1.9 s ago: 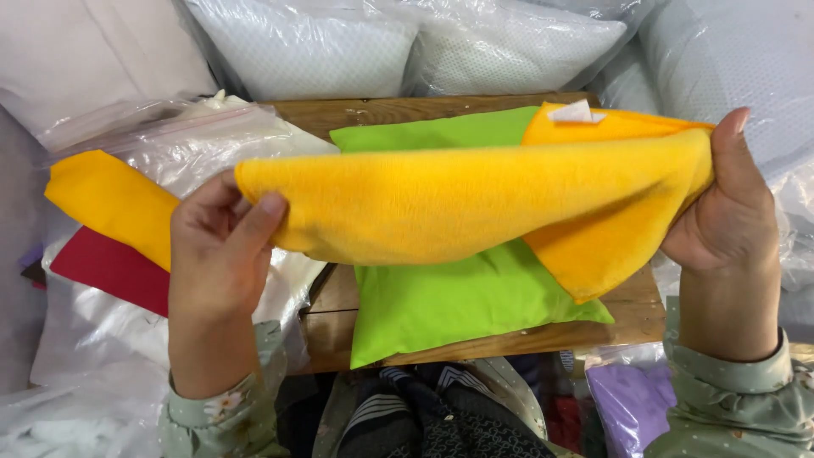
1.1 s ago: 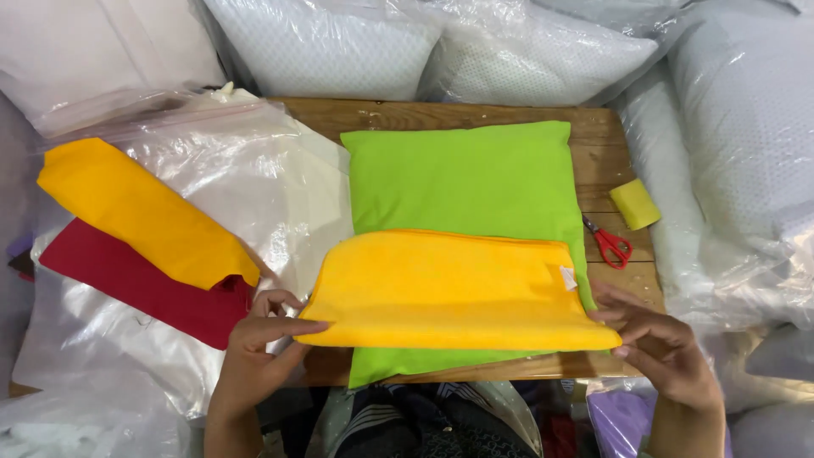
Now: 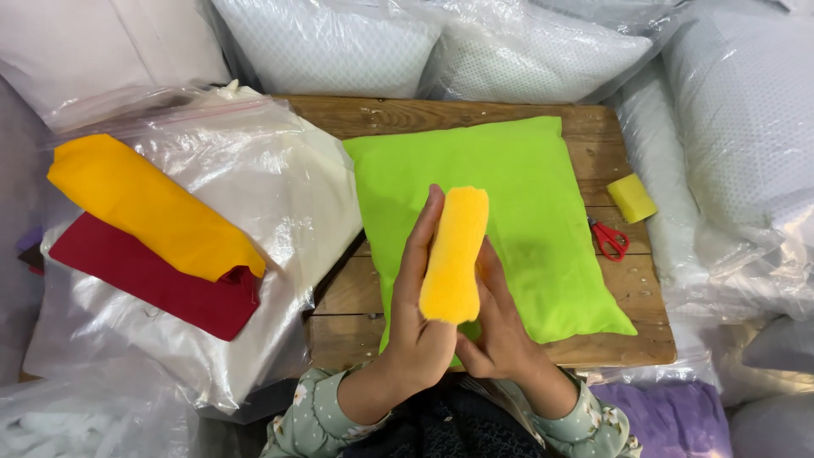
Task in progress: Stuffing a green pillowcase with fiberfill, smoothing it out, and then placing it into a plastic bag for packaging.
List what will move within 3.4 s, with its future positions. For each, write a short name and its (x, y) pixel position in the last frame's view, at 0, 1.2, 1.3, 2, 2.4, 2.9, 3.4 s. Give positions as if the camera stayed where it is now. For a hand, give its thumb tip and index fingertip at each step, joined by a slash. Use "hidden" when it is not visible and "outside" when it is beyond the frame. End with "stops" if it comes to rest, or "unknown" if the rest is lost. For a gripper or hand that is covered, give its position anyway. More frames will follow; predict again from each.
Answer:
yellow microfiber cloth: (454, 254) (503, 104) (483, 113) (429, 212) (575, 127) (519, 249) (402, 318)
left hand: (449, 274)/(443, 204) (485, 333)/(444, 259) (485, 332)/(444, 258) (484, 329)/(441, 260) (485, 328)/(442, 257) (483, 335)/(444, 265) (442, 334)/(417, 307)
right hand: (455, 329)/(461, 267) (488, 107)/(516, 100) (470, 122)/(493, 122) (432, 215)/(434, 194) (573, 121)/(595, 116) (519, 246)/(551, 221) (416, 325)/(426, 306)

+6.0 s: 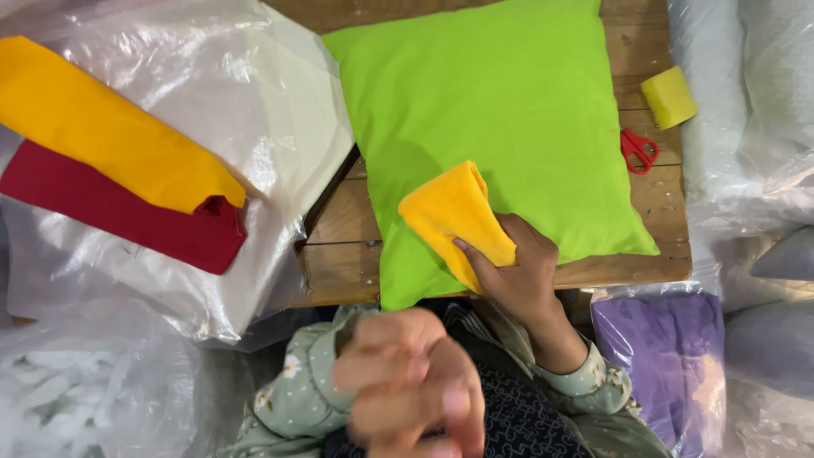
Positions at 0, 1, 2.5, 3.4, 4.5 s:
yellow microfiber cloth: (458, 219) outside (364, 152) (608, 62) (438, 164)
green pillow: (486, 142) (659, 160) (488, 104) (481, 101) (481, 101)
left hand: (471, 442)/(450, 434) (443, 222)/(484, 201) (476, 192)/(435, 144) (487, 191)/(413, 101) (458, 171)/(416, 107)
right hand: (462, 239)/(486, 232) outside (379, 145)/(375, 120) (605, 62)/(646, 55) (451, 164)/(456, 136)

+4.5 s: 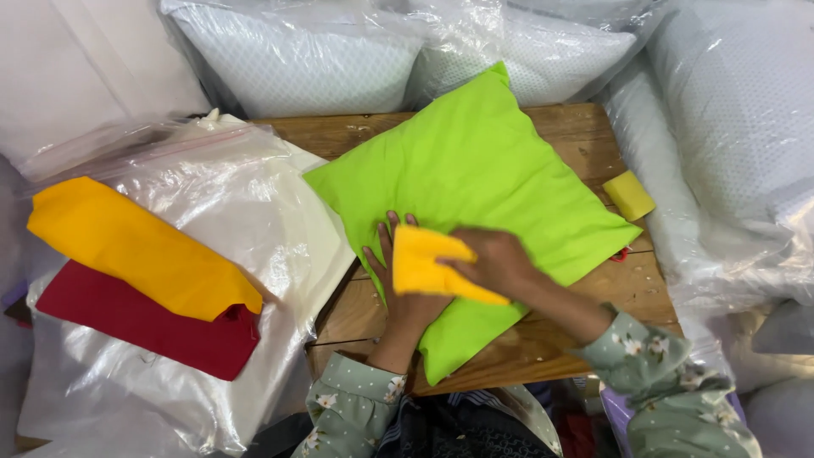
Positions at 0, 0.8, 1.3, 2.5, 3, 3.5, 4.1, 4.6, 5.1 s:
yellow microfiber cloth: (435, 263) (478, 100) (447, 258) (640, 312) stops
green pillow: (471, 214) (471, 214) (471, 214) (442, 258) (429, 257) (428, 284) (433, 276) (436, 279) (433, 270)
left hand: (453, 267)/(413, 217) (472, 269)/(409, 217) (466, 270)/(410, 218) (346, 314)/(336, 274) (361, 294)/(316, 263) (379, 314)/(334, 273) (438, 287)/(440, 249) (378, 235)/(354, 193) (345, 198)/(328, 179)
right hand: (446, 263)/(449, 240) (485, 99)/(512, 75) (459, 255)/(464, 237) (639, 306)/(677, 300) (540, 238)/(541, 227) (514, 304)/(527, 248) (441, 292)/(442, 261) (473, 261)/(485, 212) (470, 197)/(483, 166)

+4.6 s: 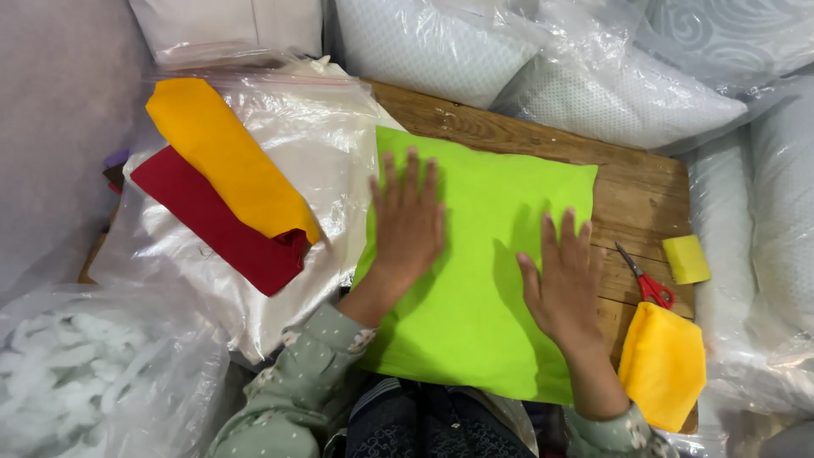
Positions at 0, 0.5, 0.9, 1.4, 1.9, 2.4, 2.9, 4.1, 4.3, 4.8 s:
green pillow: (481, 265) (475, 259) (481, 258) (479, 264) (596, 196) (491, 273) (483, 261) stops
clear plastic zip bag: hidden hidden hidden hidden hidden hidden hidden (280, 188) (282, 189) (296, 80)
left hand: (441, 207)/(432, 162) (418, 167)/(406, 145) (480, 257)/(462, 211) (417, 203)/(381, 177) (398, 179)/(388, 130) (368, 254)/(391, 246) (478, 248)/(462, 202) (338, 124)/(326, 114) (320, 130)/(318, 123) (352, 79)/(384, 69)
right hand: (523, 259)/(548, 218) (533, 203)/(554, 179) (484, 265)/(502, 234) (574, 233)/(591, 219) (707, 276)/(728, 245) (639, 313)/(629, 292) (503, 253)/(513, 219) (528, 227)/(549, 201) stops

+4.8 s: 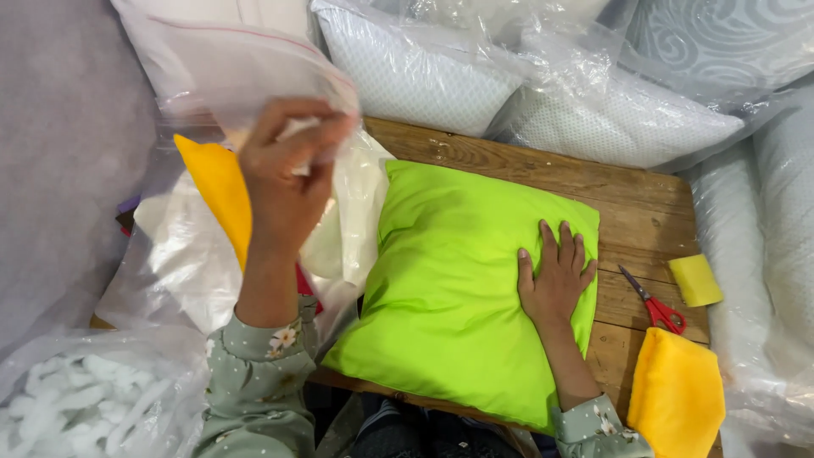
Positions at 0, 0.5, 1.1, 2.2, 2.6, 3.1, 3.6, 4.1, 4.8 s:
green pillow: (468, 290) (468, 290) (472, 301) (524, 299) stops
clear plastic zip bag: (273, 134) (382, 246) (369, 243) (379, 266) (410, 278) (368, 282) (361, 272) stops
folded golden-yellow pillowcase: (219, 191) (219, 191) (219, 191) (219, 191) (237, 222) (204, 211) stops
folded dark red pillowcase: (307, 288) (307, 288) (307, 288) (307, 288) (260, 160) (197, 301) stops
left hand: (326, 129)/(352, 120) (454, 323)/(471, 325) (467, 332)/(445, 275) (474, 368)/(467, 315) (292, 289)/(286, 262) (457, 340)/(458, 314) (483, 313)/(469, 312) (482, 313)/(470, 308) (469, 307)/(471, 311)
right hand: (524, 252)/(545, 225) (526, 253)/(546, 226) (549, 294)/(586, 268) (472, 318)/(480, 282) (510, 319)/(511, 292) (467, 338)/(480, 313) (476, 333)/(475, 305) (474, 328)/(485, 316) (472, 324)/(483, 314)

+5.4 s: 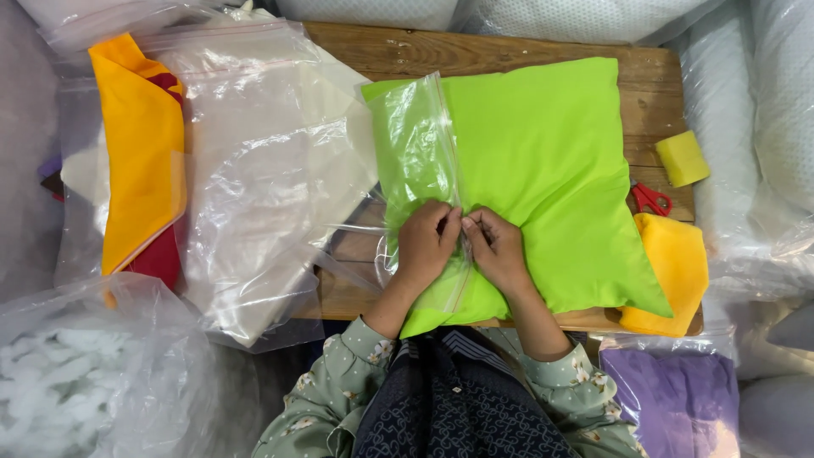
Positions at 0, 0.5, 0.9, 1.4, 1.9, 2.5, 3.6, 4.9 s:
green pillow: (509, 193) (509, 193) (509, 193) (499, 207) (503, 210) (618, 223) (449, 283) (477, 257)
clear plastic zip bag: (331, 191) (344, 190) (339, 173) (316, 168) (309, 165) (295, 140) (314, 192) (465, 131)
left hand: (457, 209)/(451, 229) (388, 220)/(392, 243) (291, 173)/(295, 166) (352, 199)/(369, 174) (335, 174)/(357, 131) (364, 128)/(364, 69) (462, 197)/(509, 160) (380, 226)/(379, 221)
right hand: (466, 219)/(461, 231) (488, 212)/(478, 224) (481, 222)/(478, 224) (562, 156)/(626, 132) (568, 161)/(594, 133) (738, 235)/outside (463, 224)/(437, 204) (547, 194)/(545, 194)

